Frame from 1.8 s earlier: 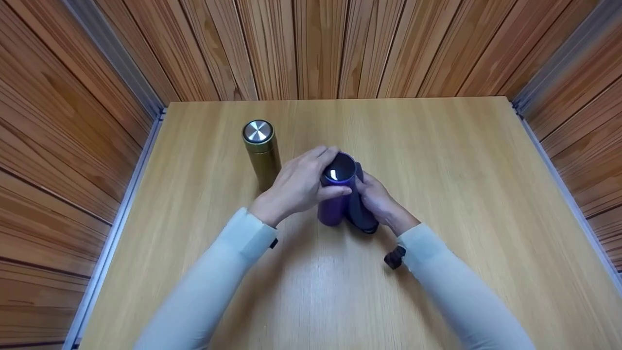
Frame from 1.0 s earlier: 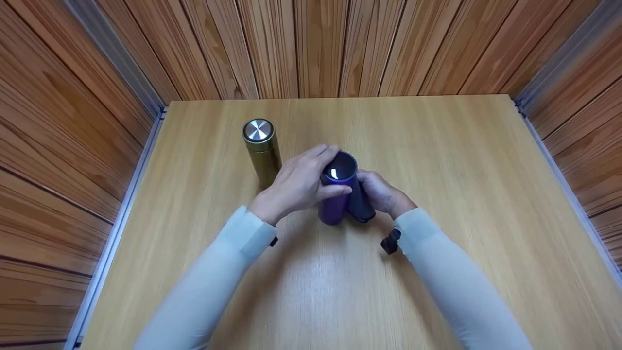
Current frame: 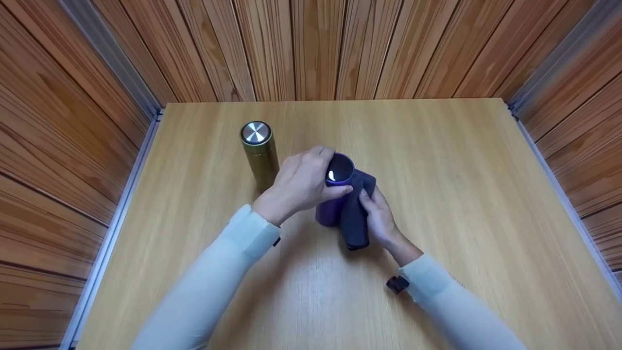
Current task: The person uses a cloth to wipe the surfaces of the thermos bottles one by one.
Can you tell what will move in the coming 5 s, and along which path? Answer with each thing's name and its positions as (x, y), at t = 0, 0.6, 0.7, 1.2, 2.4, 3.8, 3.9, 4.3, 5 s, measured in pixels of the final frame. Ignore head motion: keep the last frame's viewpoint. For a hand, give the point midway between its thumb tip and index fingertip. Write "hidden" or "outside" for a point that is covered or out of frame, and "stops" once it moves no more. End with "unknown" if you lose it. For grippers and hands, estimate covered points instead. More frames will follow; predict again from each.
dark gray cloth with green lining: (357, 210) (345, 208) (345, 208) (343, 205) (344, 208) (343, 207) (343, 207) (340, 214) (344, 213)
right hand: (362, 182) (353, 198) (351, 199) (343, 192) (346, 196) (345, 194) (344, 196) (342, 203) (346, 202)

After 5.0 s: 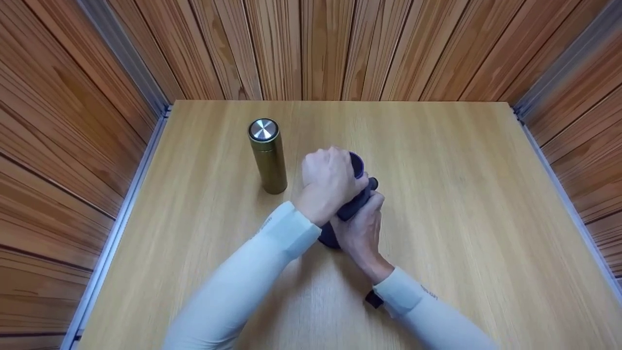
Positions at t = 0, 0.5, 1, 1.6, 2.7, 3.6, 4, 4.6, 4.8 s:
dark gray cloth with green lining: (348, 211) (343, 225) (341, 222) (345, 217) (365, 197) (359, 175) stops
right hand: (351, 200) (350, 211) (343, 209) (346, 205) (372, 182) (352, 159) (340, 155) (354, 149) (350, 156)

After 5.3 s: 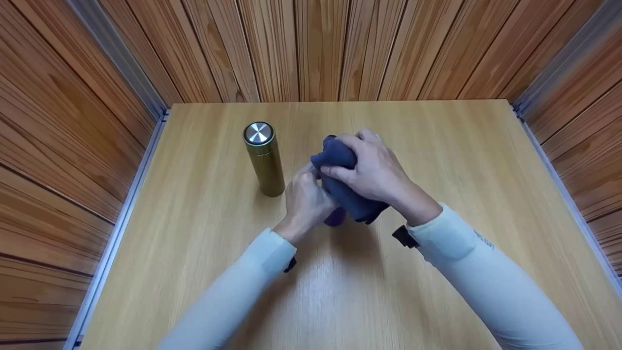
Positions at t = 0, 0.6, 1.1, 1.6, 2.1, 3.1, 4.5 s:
dark gray cloth with green lining: (349, 181) (351, 178) (342, 177) (346, 177) (344, 180) (343, 186) (363, 184)
right hand: (333, 158) (349, 149) (333, 163) (341, 147) (342, 168) (324, 155) (366, 157)

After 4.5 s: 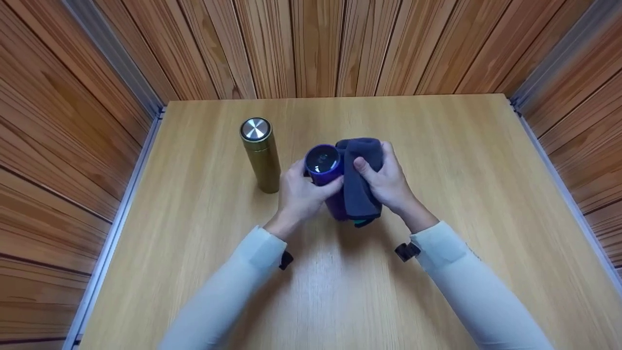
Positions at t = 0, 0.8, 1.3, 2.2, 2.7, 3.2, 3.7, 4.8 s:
purple thermos bottle: (331, 186) (320, 170) (318, 161) (321, 157) (319, 163) (324, 165) (325, 162) (331, 171)
dark gray cloth with green lining: (361, 180) (370, 188) (373, 195) (371, 200) (378, 197) (373, 203) (369, 209) (381, 208)
left hand: (339, 166) (302, 149) (288, 144) (292, 143) (294, 145) (295, 149) (295, 148) (302, 152)
right hand: (363, 152) (366, 161) (387, 161) (390, 166) (397, 167) unknown

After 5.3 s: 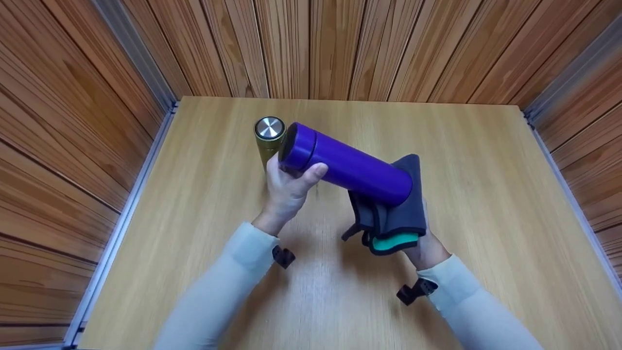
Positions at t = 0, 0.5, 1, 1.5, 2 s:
purple thermos bottle: (347, 166) (347, 166) (342, 165) (334, 174) (332, 176)
left hand: (323, 154) (333, 159) (350, 157) (346, 158) (344, 159)

